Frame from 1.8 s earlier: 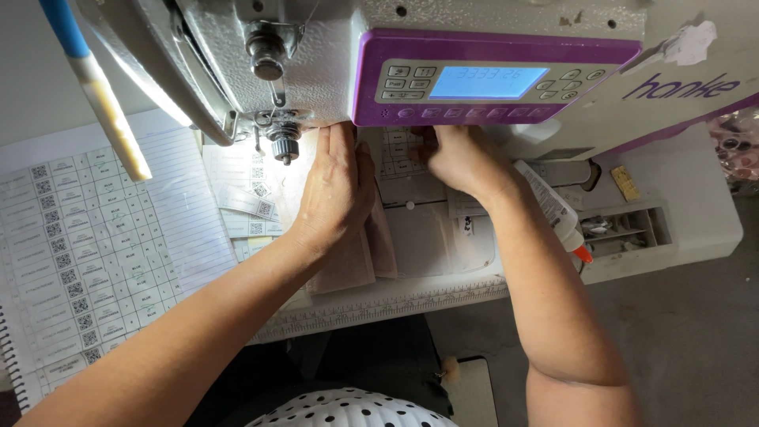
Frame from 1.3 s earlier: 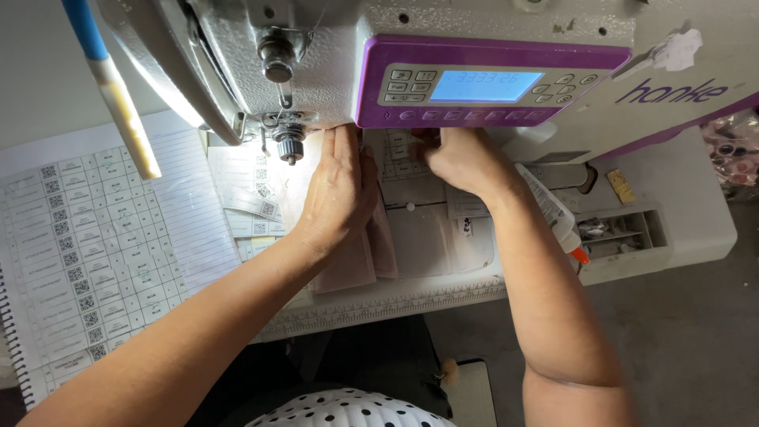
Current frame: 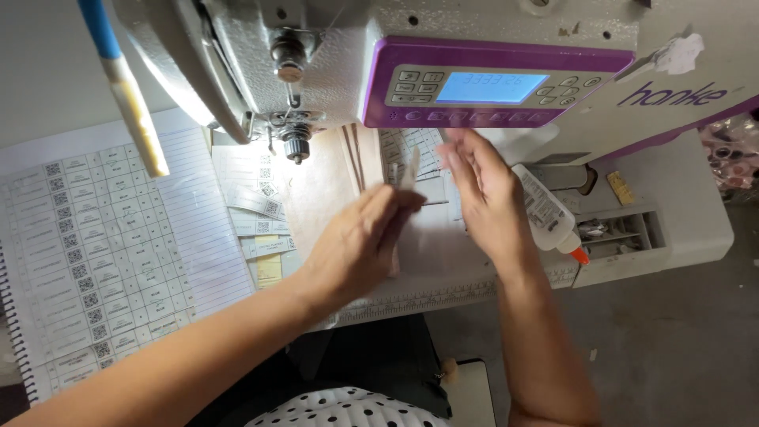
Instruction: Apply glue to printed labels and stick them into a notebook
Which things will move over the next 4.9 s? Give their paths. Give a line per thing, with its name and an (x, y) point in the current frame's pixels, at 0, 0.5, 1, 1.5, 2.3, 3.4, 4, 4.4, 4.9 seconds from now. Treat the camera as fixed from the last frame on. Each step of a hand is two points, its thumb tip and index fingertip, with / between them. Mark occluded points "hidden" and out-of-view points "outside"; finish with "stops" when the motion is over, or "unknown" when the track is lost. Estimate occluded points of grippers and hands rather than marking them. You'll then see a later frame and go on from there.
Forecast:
narrow printed QR label strip: (409, 173) (344, 274) (235, 295) (189, 277) (174, 273) (187, 299) (321, 291) (410, 222) (368, 273)
left hand: (409, 212)/(420, 201) (314, 325)/(329, 308) (166, 329)/(163, 300) (111, 266)/(120, 250) (90, 244)/(103, 237) (80, 313)/(92, 290) (255, 346)/(264, 318) (399, 295)/(408, 271) (317, 303)/(324, 289)
right hand: (452, 156)/(449, 143) (365, 252)/(369, 209) (307, 262)/(305, 226) (269, 295)/(262, 262) (258, 299)/(253, 272) (281, 291)/(280, 258) (386, 248)/(380, 230) (466, 189)/(469, 167) (429, 252)/(432, 225)

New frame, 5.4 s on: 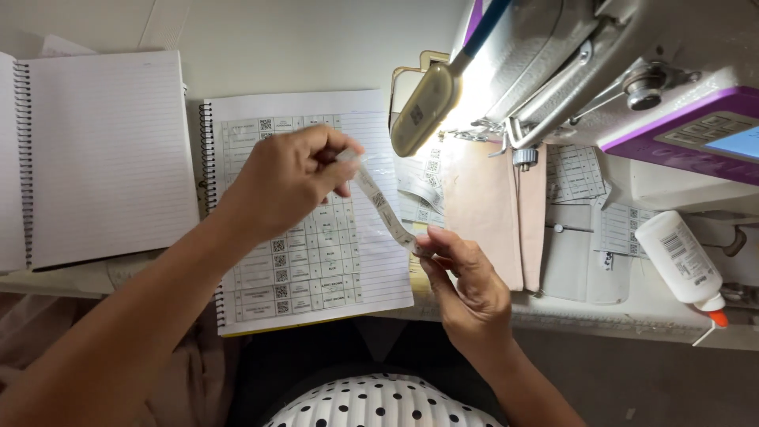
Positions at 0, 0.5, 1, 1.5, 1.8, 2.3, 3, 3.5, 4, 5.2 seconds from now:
narrow printed QR label strip: (382, 206) (390, 189) (391, 201) stops
left hand: (354, 169)/(360, 163) (381, 135)/(378, 145) (381, 138)/(381, 148) (382, 142)/(383, 147) (383, 146)/(382, 149) (381, 148)/(383, 140) (398, 248)/(392, 223) (435, 289)/(425, 265) (554, 251)/(563, 238) (542, 217)/(573, 187)
right hand: (425, 269)/(433, 234) (401, 254)/(404, 235) (397, 268)/(390, 252) (400, 267)/(393, 253) (397, 268)/(390, 255) (397, 267)/(390, 254) (402, 292)/(398, 275) (633, 205)/(632, 194) (591, 176)/(603, 174) (603, 159)/(602, 157)

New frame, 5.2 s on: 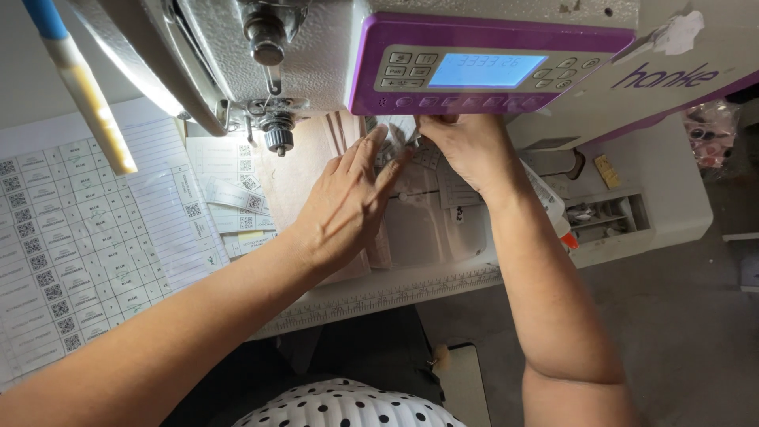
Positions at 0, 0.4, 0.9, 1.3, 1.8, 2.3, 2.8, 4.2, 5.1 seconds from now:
wide printed double QR label strip: hidden hidden hidden hidden hidden hidden hidden (237, 288) (155, 235)
left hand: (380, 192)/(400, 153) (387, 189)/(391, 151) (379, 183)/(383, 144) (374, 181)/(388, 151) (381, 182)/(374, 137) (380, 184)/(374, 141) (376, 183)/(375, 143) (183, 283)/(170, 217) (132, 169)/(126, 176)
right hand: (414, 118)/(416, 115) (415, 138)/(415, 114) (400, 138)/(405, 125) (404, 122)/(407, 111) (407, 127)/(413, 119) (413, 123)/(401, 83) (427, 135)/(403, 108) (288, 335)/(299, 283) (168, 307)/(166, 259)

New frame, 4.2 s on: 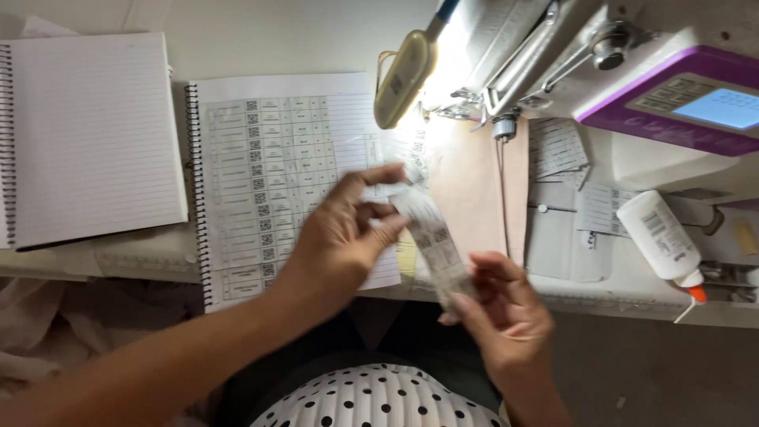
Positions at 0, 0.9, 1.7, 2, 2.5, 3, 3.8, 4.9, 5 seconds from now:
wide printed double QR label strip: (435, 247) (357, 189) (360, 188) (359, 188) (359, 188) (356, 186) (358, 184) (362, 212) (357, 206)
left hand: (409, 230)/(406, 175) (343, 131)/(338, 135) (340, 128)/(336, 137) (342, 130)/(338, 137) (340, 130)/(338, 137) (340, 128)/(338, 135) (340, 127)/(349, 133) (375, 146)/(364, 131) (354, 135)/(357, 131)
right hand: (458, 300)/(477, 258) (367, 248)/(366, 209) (367, 244)/(368, 207) (367, 244)/(367, 207) (366, 244)/(366, 209) (370, 264)/(367, 227) (359, 275)/(355, 237) (379, 280)/(369, 250) (393, 281)/(375, 253)

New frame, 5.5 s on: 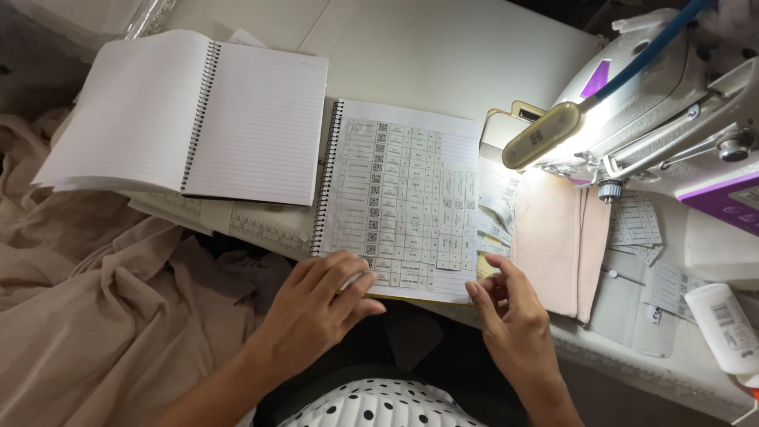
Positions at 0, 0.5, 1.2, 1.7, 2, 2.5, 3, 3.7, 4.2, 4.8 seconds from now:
yellow-covered spiral notebook with pasted labels: (398, 200) (398, 200) (398, 200) (398, 200) (398, 200) (396, 204) (361, 204) (375, 95) (520, 176) (454, 89)
left hand: (383, 308)/(375, 276) (402, 306)/(422, 290) (451, 294)/(451, 231) (453, 313)/(463, 241) (450, 315)/(455, 276) (362, 262)/(356, 259) (141, 276)/(118, 268) (297, 120)/(344, 59) (319, 22)/(396, 137) (408, 280)/(357, 166)
right hand: (473, 290)/(486, 257) (464, 294)/(485, 257) (470, 291)/(486, 262) (474, 289)/(479, 269) (474, 290)/(477, 266) (457, 285)/(459, 259) (337, 301)/(328, 245) (448, 214)/(455, 160) (558, 147)/(550, 133) (547, 171)/(520, 200)

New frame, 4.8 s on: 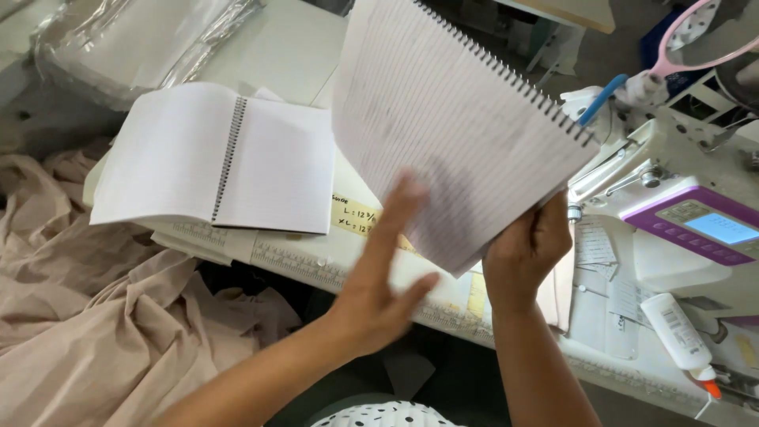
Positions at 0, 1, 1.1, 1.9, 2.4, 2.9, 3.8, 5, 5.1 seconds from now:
yellow-covered spiral notebook with pasted labels: (457, 136) (399, 223) (404, 226) (397, 224) stops
white glue bottle with orange nozzle: (676, 334) (676, 334) (676, 334) (676, 334) (675, 335) (488, 282) (382, 104) (384, 112) (383, 113)
left hand: (443, 272)/(405, 186) (354, 201)/(342, 179) (361, 202)/(354, 183) (388, 225)/(394, 191) (399, 302)/(409, 262) (378, 301)/(378, 278) (354, 300)/(359, 284) stops
right hand: (533, 191)/(517, 212) (459, 317)/(482, 274) (463, 319)/(491, 276) (583, 357)/(572, 332) (670, 345)/(690, 328) (512, 285)/(488, 262) (364, 126)/(387, 111) (370, 134)/(394, 116) (368, 136)/(392, 118)

